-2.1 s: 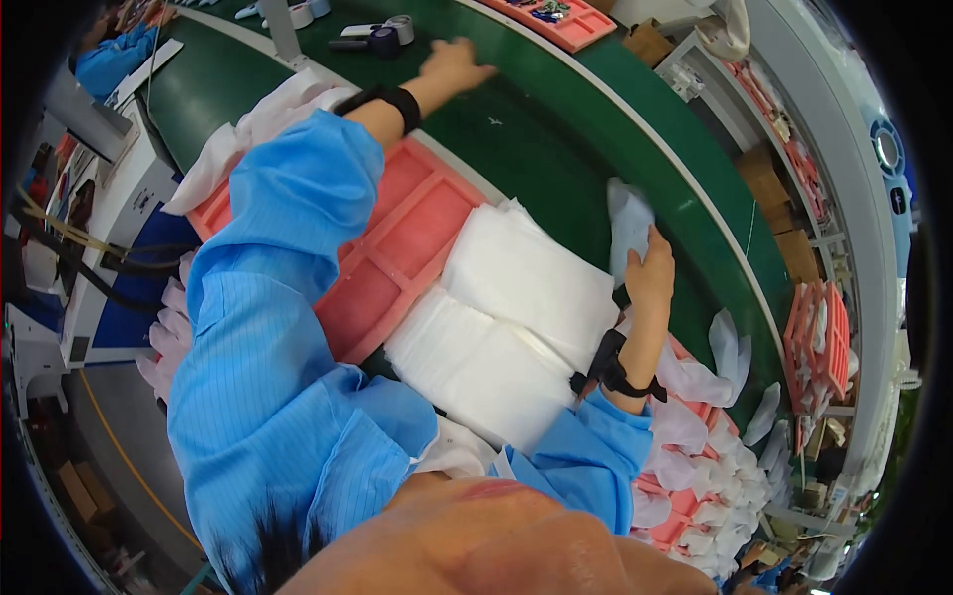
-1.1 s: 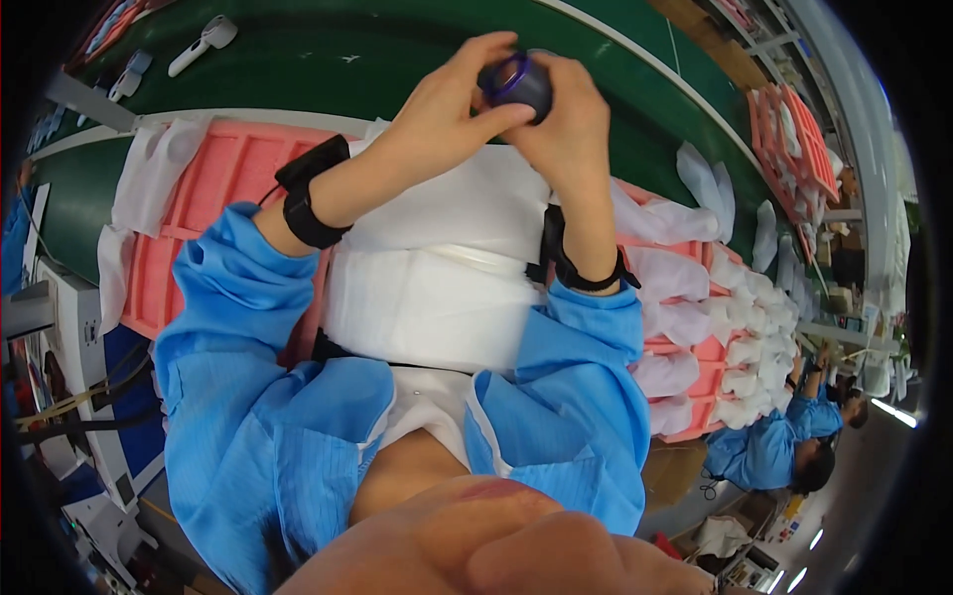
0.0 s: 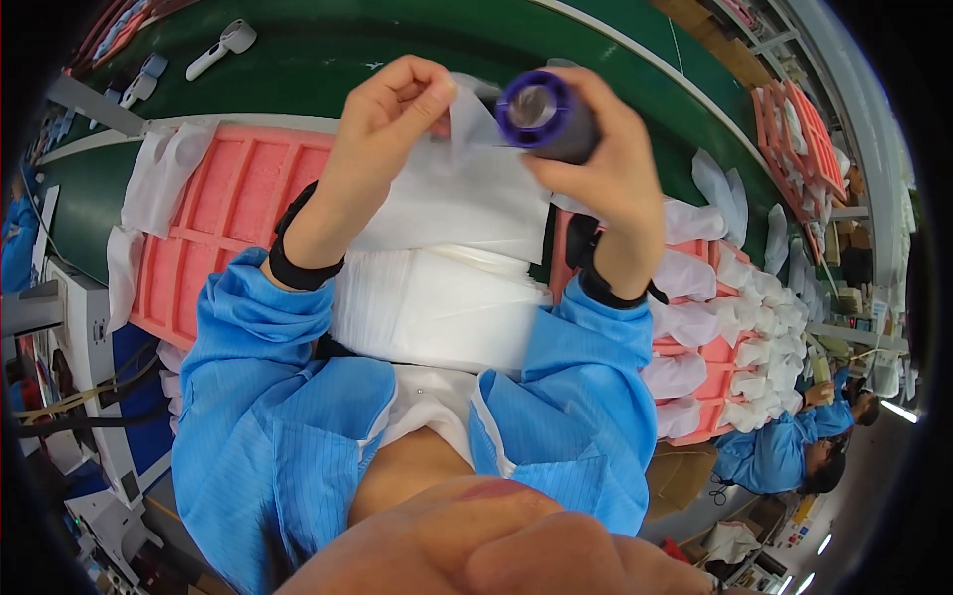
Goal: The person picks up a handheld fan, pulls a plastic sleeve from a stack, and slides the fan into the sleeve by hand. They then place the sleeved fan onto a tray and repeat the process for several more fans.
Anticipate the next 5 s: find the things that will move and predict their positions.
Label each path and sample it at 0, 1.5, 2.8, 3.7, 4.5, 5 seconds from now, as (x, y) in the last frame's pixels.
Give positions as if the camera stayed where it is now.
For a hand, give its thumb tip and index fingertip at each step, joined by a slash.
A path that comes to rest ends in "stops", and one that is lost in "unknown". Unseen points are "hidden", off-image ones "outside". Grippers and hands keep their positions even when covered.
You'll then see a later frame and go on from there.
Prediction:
dark grey and purple handheld fan: (545, 115) (444, 72) (445, 54) (543, 38) stops
white handheld fan: (225, 45) (225, 45) (225, 45) (225, 45) (408, 60) (678, 137)
translucent white plastic sleeve: (465, 122) (451, 63) (443, 46) (543, 38) stops
left hand: (460, 94)/(463, 100) (461, 110)/(444, 78) (426, 75)/(423, 47) (466, 24)/outside (397, 78)/(409, 35) (517, 180)/(513, 158)
right hand: (538, 159)/(549, 82) (488, 112)/(501, 85) (429, 141)/(433, 89) (526, 127)/(521, 79) (492, 116)/(501, 66) (584, 101)/(616, 56)

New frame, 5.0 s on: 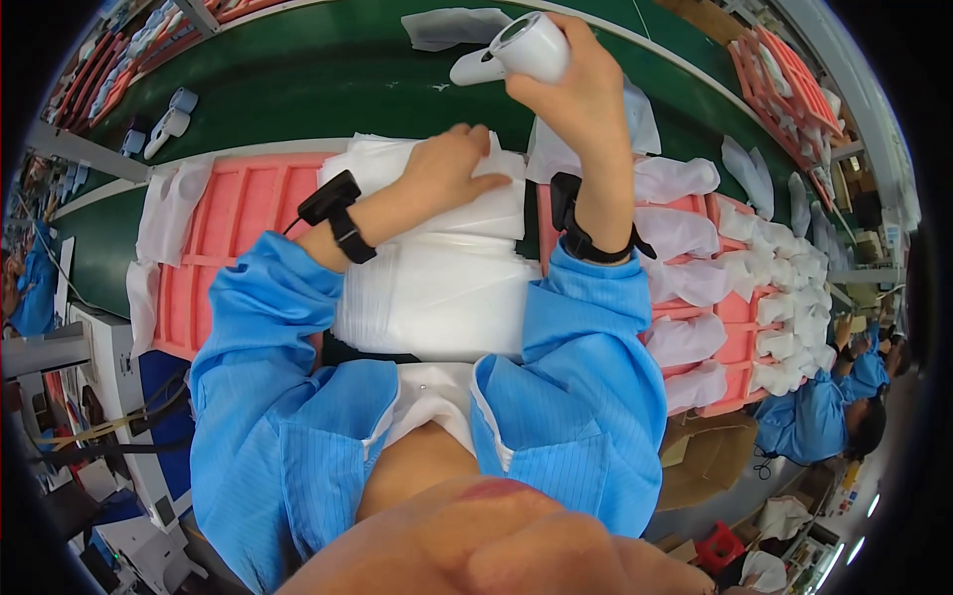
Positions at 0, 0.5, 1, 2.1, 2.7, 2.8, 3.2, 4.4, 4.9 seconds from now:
white handheld fan: (521, 51) (564, 79) (355, 78) (377, 85) (383, 67) (389, 75) (346, 98) (204, 132) (144, 296)
translucent white plastic sleeve: (469, 186) (433, 171) (331, 92) (395, 88) (379, 68) (385, 75) (347, 97) (213, 126) (144, 296)
left hand: (488, 166)/(481, 147) (451, 137)/(452, 138) (330, 70)/(347, 67) (414, 118)/(400, 61) (364, 103)/(336, 74) (370, 106)/(346, 83) (279, 74)/(283, 66) (273, 133)/(224, 88) (192, 270)/(159, 253)
right hand: (516, 73)/(537, 24) (590, 120)/(595, 56) (446, 117)/(439, 42) (404, 125)/(426, 48) (414, 112)/(426, 81) (408, 118)/(420, 88) (362, 158)/(386, 122) (443, 138)/(420, 96) (433, 137)/(415, 106)

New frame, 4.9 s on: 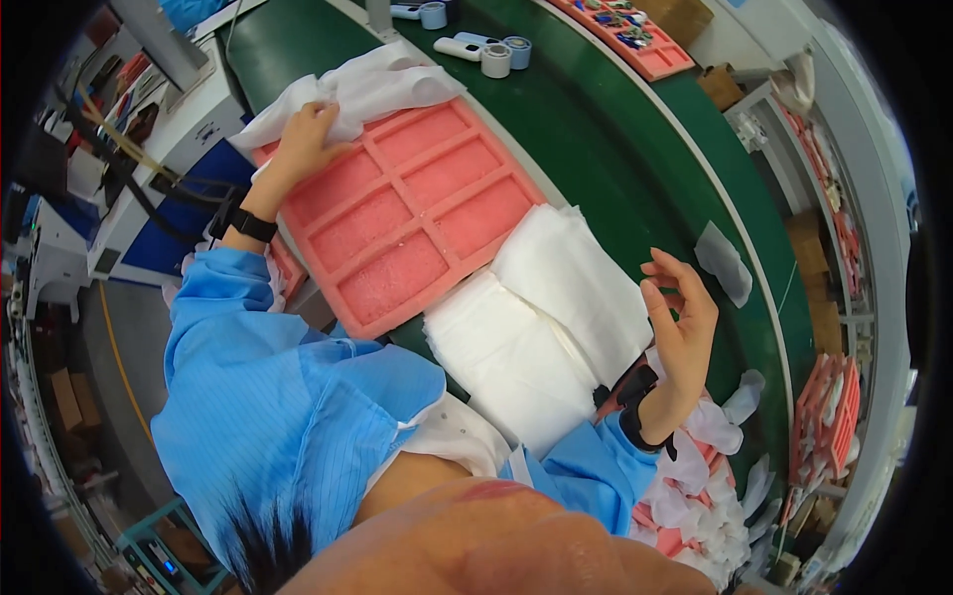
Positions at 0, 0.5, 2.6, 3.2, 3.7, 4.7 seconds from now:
white handheld fan: (302, 109) (319, 144) stops
white handheld fan: (481, 57) (472, 56) (676, 259) (654, 246) (668, 213) (403, 149)
translucent white plastic sleeve: (302, 109) (319, 144) stops
translucent white plastic sleeve: hidden hidden (670, 231) (675, 252) (663, 208) (401, 156)
left hand: (353, 137)/(345, 93) (513, 84)/(500, 45) (648, 288)/(664, 283) (648, 266)/(686, 213) (643, 228)/(656, 195) (398, 170)/(401, 99)
right hand: (647, 284)/(657, 253) (646, 294)/(655, 259) (651, 260)/(709, 231) (629, 276)/(677, 233) (624, 248)/(661, 246) (622, 304)/(636, 259)

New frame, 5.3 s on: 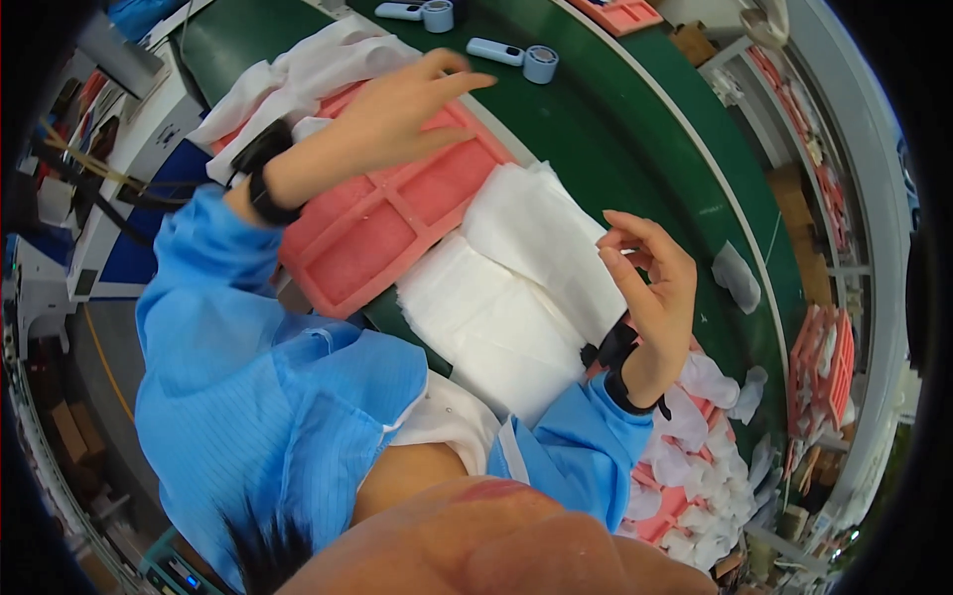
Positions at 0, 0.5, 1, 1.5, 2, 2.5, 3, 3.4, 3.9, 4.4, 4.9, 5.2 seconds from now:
light blue handheld fan: (521, 59) (546, 86) (727, 238) (746, 283) (689, 233) (694, 213) (668, 198) (669, 186) (700, 180) (660, 161) (693, 252) (729, 288)
light blue handheld fan: (423, 15) (423, 15) (423, 15) (423, 15) (423, 15) (423, 15) (423, 15) (423, 15) (423, 15) (423, 15) (476, 50) (620, 169)
translucent white plastic sleeve: hidden hidden hidden (627, 273) (674, 212) (691, 164) (684, 188) (698, 180) (719, 188) (670, 163) (693, 252) (729, 288)
left hand: (454, 132)/(488, 80) (508, 102)/(517, 84) (633, 255)/(649, 224) (611, 249)/(609, 244) (625, 172)/(620, 175) (613, 140)/(614, 136) (621, 232)/(645, 220) (618, 201)/(655, 152) (637, 181)/(639, 138) (596, 102)/(593, 87) (504, 68)/(484, 37) (610, 183)/(617, 142)
right hand: (607, 256)/(607, 219) (645, 228)/(663, 195) (704, 229)/(746, 230) (734, 278)/(763, 271) (661, 230)/(711, 215) (647, 216)/(711, 204) (617, 201)/(666, 164) (622, 218)/(672, 175) (624, 212)/(653, 192) (606, 219)/(623, 202) (703, 247)/(730, 247) (632, 206)/(677, 181)

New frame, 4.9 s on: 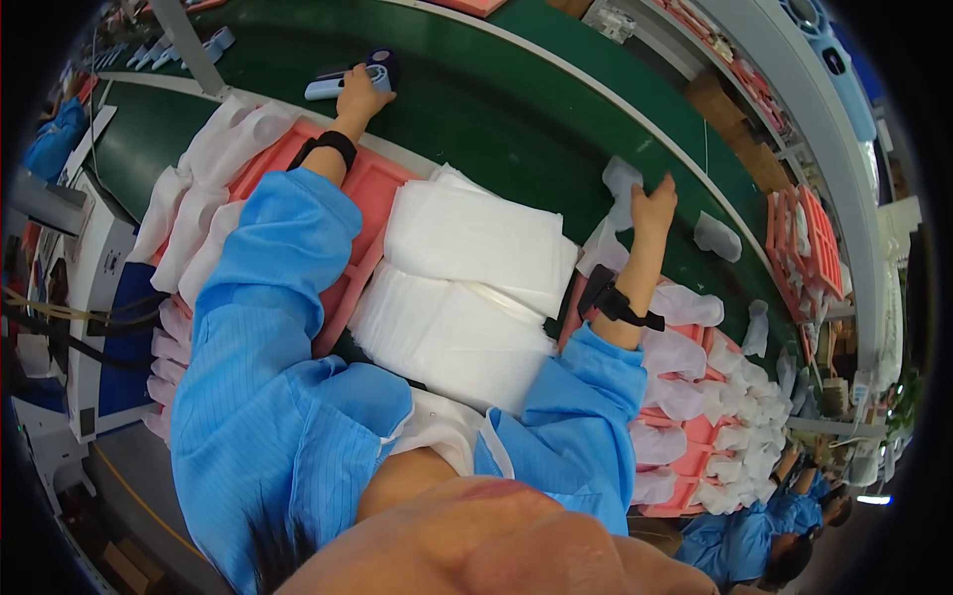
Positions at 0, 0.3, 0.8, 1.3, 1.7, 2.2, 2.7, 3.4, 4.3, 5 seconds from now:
light blue handheld fan: (621, 190) (647, 211) stops
light blue handheld fan: (357, 82) (514, 142) (640, 177) (637, 196) (530, 167) (559, 152) (545, 123) (582, 170) hidden (662, 230)
dark grey and purple handheld fan: (381, 59) (381, 59) (381, 59) (381, 59) (381, 59) (381, 59) (381, 59) (418, 82) (647, 169) (546, 171)
translucent white plastic sleeve: (621, 190) (647, 211) stops
translucent white plastic sleeve: hidden hidden (532, 247) (513, 209) (495, 150) (557, 145) (550, 124) (581, 170) hidden (662, 230)
translucent white plastic sleeve: hidden hidden hidden hidden hidden hidden hidden hidden (528, 238) (492, 170)
left hand: (389, 89)/(362, 66) (514, 158)/(511, 117) (538, 252)/(531, 236) (516, 175)/(518, 176) (482, 124)/(492, 121) (539, 191)/(550, 143) (514, 148)/(498, 97) (390, 94)/(387, 72) (535, 250)/(528, 239) (496, 126)/(500, 133)
right hand: (634, 182)/(661, 172) (542, 172)/(576, 131) (613, 182)/(651, 148) (603, 211)/(629, 153) (501, 189)/(523, 124) (526, 175)/(573, 125) (533, 180)/(552, 148) (576, 177)/(603, 164) (625, 183)/(659, 153) (523, 196)/(547, 140)

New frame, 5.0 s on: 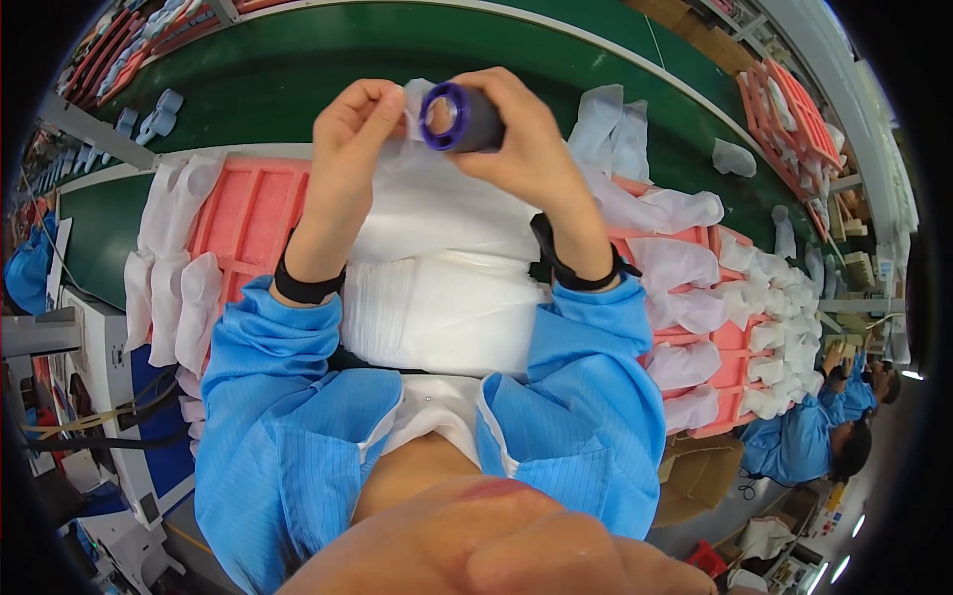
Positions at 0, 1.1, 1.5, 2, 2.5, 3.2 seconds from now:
dark grey and purple handheld fan: (460, 118) (418, 116) (433, 93) (478, 72) (477, 65) hidden
translucent white plastic sleeve: (411, 137) (446, 93) (438, 89) (482, 77) (479, 65) hidden
left hand: (398, 92)/(406, 97) (431, 150)/(404, 72) (437, 129)/(412, 109) (431, 79)/(419, 79) (493, 89)/(488, 79) (634, 139)/(659, 114)
right hand: (456, 152)/(458, 86) (426, 195)/(414, 128) (448, 139)/(460, 98) (468, 127)/(475, 104) (478, 142)/(482, 110) (626, 91)/(636, 58)

